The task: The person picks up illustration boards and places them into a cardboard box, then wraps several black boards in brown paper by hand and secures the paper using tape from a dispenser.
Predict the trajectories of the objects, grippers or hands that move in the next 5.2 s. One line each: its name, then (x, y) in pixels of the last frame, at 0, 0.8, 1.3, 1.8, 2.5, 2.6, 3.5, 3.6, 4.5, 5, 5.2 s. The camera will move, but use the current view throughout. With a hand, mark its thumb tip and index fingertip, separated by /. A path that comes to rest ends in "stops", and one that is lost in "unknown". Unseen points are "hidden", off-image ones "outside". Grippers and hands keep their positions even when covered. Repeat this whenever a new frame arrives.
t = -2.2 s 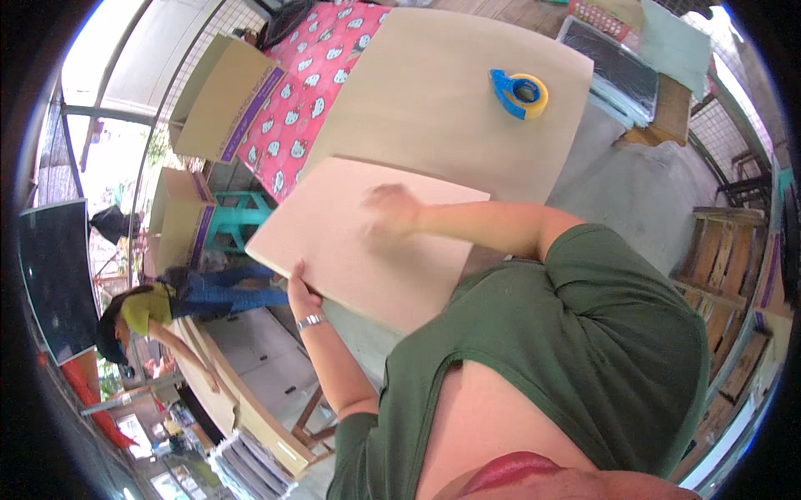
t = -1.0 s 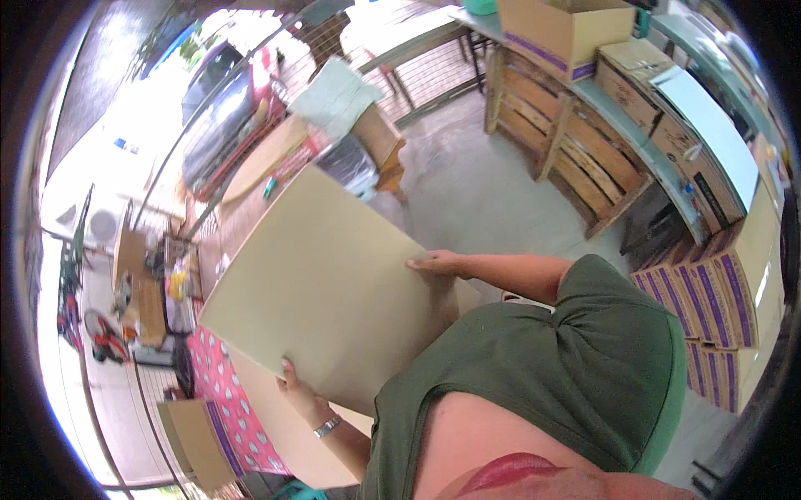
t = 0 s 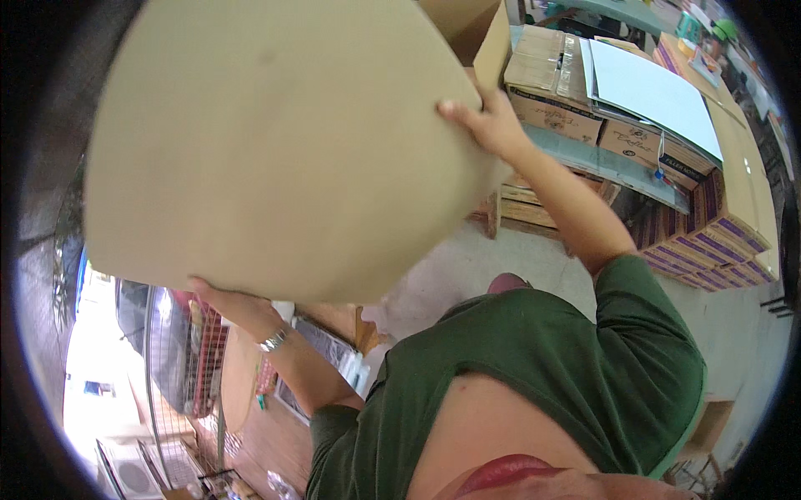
flat brown paper-wrapped package: (275, 144) outside (440, 42) (454, 68) (433, 70) (433, 70) (465, 133) (459, 124) (456, 83) hidden hidden
left hand: (190, 276)/(198, 245) outside (387, 4)/(393, 15) (416, 32)/(409, 31) (382, 73)/(384, 70) (376, 77)/(376, 73) (373, 82)/(376, 71) (371, 81)/(374, 71) (339, 111)/(349, 110) (474, 299)/(481, 301) (482, 302)/(488, 301)
right hand: (438, 107)/(446, 88) outside (482, 5)/(508, 10) (488, 37)/(509, 30) outside (418, 5)/(420, 1) (454, 75)/(456, 74) (456, 71)/(459, 70) (431, 134)/(419, 127) (447, 126)/(437, 121) (442, 120)/(434, 116)

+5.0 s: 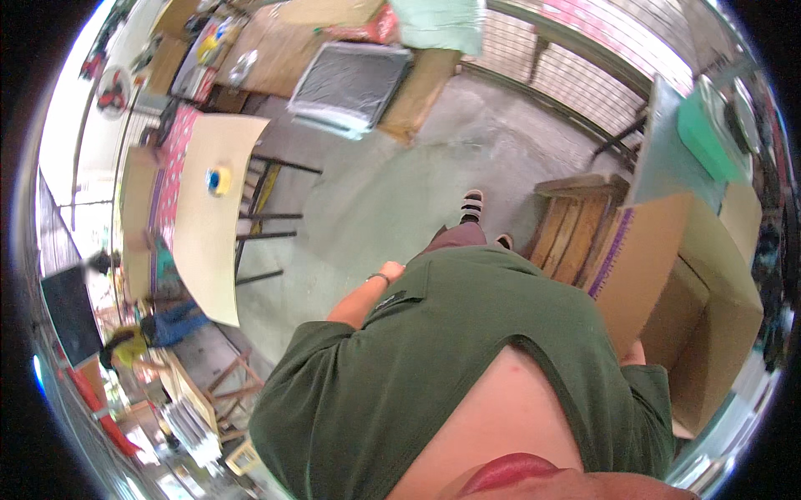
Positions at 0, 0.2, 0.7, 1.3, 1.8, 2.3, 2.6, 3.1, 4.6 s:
blue tape dispenser with yellow roll: (219, 181) (219, 181) (219, 181) (219, 181) (219, 174) (221, 172) (216, 164) stops
large brown wrapping paper sheet: (210, 212) (210, 212) (210, 212) (210, 212) (222, 201) (230, 185) stops
left hand: (407, 264)/(408, 268) (408, 269)/(410, 273) (348, 262)/(354, 262) (261, 285)/(272, 282) (241, 261)/(248, 255) (228, 264)/(234, 265) (226, 258)/(231, 261) (244, 157)/(244, 166) (322, 78)/(325, 89)
right hand: (614, 278)/(625, 266) (623, 273)/(633, 263) (623, 198)/(630, 190) (476, 234)/(481, 231) (235, 180)/(226, 173) (232, 178)/(232, 169) (268, 139)/(269, 127) (438, 158)/(448, 162) (405, 81)/(416, 94)

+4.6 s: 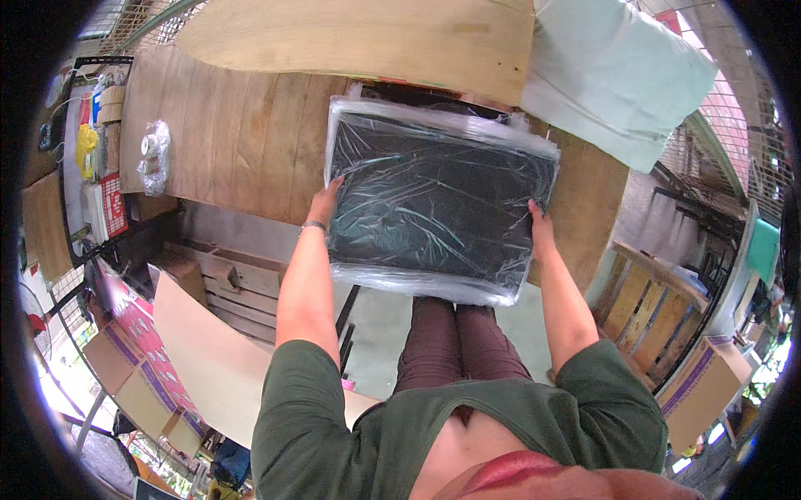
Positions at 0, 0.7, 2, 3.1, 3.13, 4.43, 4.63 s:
stack of plastic-wrapped black boards: (434, 200) (423, 226) outside outside outside (276, 496) (274, 499)
left hand: (338, 178)/(342, 187) (318, 194)/(326, 204) outside outside outside outside/(285, 490) (276, 499)/(275, 490)
right hand: (532, 201)/(531, 204) (513, 227)/(514, 232) (641, 405)/(634, 344) (267, 489)/(251, 476) (269, 482)/(252, 468) outside outside

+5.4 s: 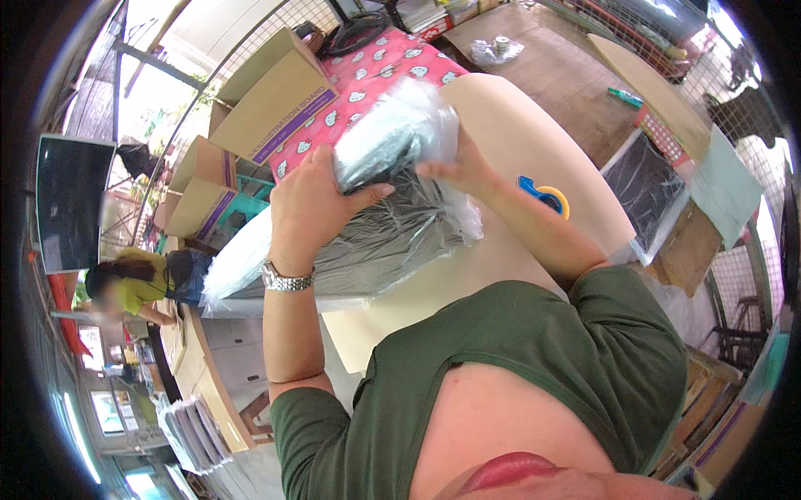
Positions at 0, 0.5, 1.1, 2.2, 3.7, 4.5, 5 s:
stack of plastic-wrapped black boards: (357, 212) (336, 220) (371, 259) (424, 213) (417, 226) (424, 236) (423, 238)
large brown wrapping paper sheet: (494, 225) (494, 225) (494, 225) (401, 219) (425, 232) stops
left hand: (380, 189)/(330, 157) (242, 294)/(241, 269) (296, 309)/(299, 299) (331, 275)/(324, 287) (382, 280)/(376, 280) (390, 281)/(386, 280) (393, 282)/(386, 281)
right hand: (416, 170)/(423, 125) (403, 162)/(398, 134) (467, 246)/(464, 208) (486, 205)/(518, 219) (462, 216)/(494, 224) (475, 211)/(497, 212) (468, 209)/(492, 213)

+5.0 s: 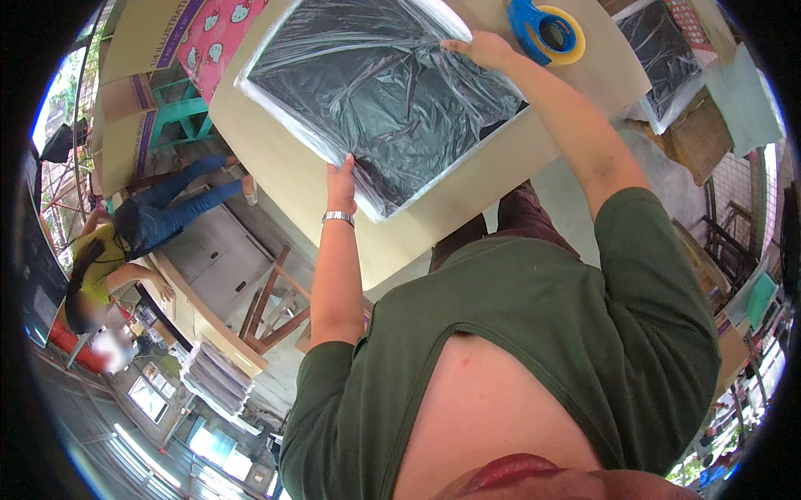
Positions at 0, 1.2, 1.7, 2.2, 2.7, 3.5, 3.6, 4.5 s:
blue tape dispenser with yellow roll: (547, 31) outside (559, 40) (551, 36) stops
stack of plastic-wrapped black boards: (382, 94) (401, 47) (401, 47) (334, 134) (332, 138) (341, 134) (341, 134) hidden
large brown wrapping paper sheet: (400, 106) (485, 35) (391, 85) (406, 100) (400, 101) (400, 112) (397, 114) (392, 86)
left hand: (352, 154)/(342, 152) (566, 40)/(558, 19) (554, 83)/(555, 52) (325, 126)/(325, 142) (330, 133)/(327, 149) (311, 263)/(311, 264) (302, 270)/(301, 272) (424, 146)/(418, 150)
right hand: (441, 46)/(472, 48) (626, 69)/(630, 66) (431, 192)/(420, 183) (443, 9)/outside (414, 36)/(415, 4) (420, 33)/(420, 1) (427, 32)/(427, 0) (412, 36)/(416, 5)

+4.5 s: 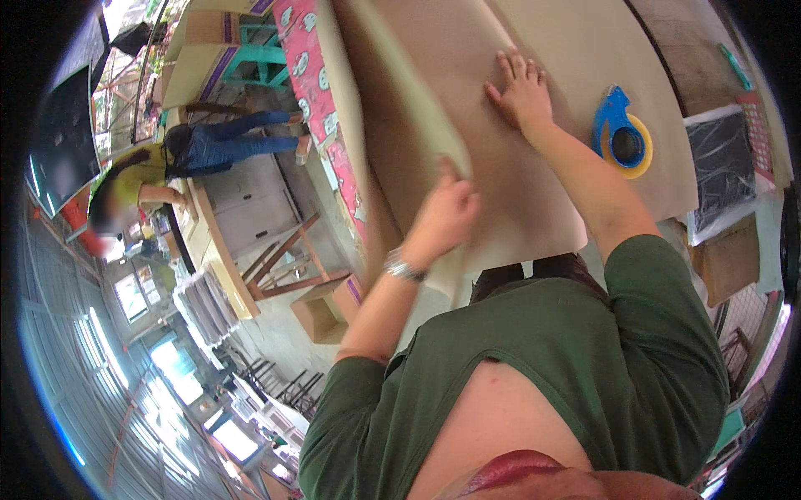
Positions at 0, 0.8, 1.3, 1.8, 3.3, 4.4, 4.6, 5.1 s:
large brown wrapping paper sheet: (457, 131) (436, 140) (450, 140) (446, 142) (441, 138) (442, 114) (432, 113) (439, 116)
left hand: (466, 195)/(460, 195) (358, 193)/(340, 194) (353, 127)/(372, 121) (369, 138)/(370, 135) (504, 137)/(457, 119) (478, 126)/(455, 120) (464, 106)/(459, 117) (467, 107)/(461, 116)
right hand: (494, 83)/(507, 53) (486, 97)/(508, 51) (529, 55)/(529, 49) (506, 75)/(515, 70) (462, 79)/(455, 66) (486, 92)/(485, 58) (488, 113)/(477, 59) (481, 108)/(462, 65)

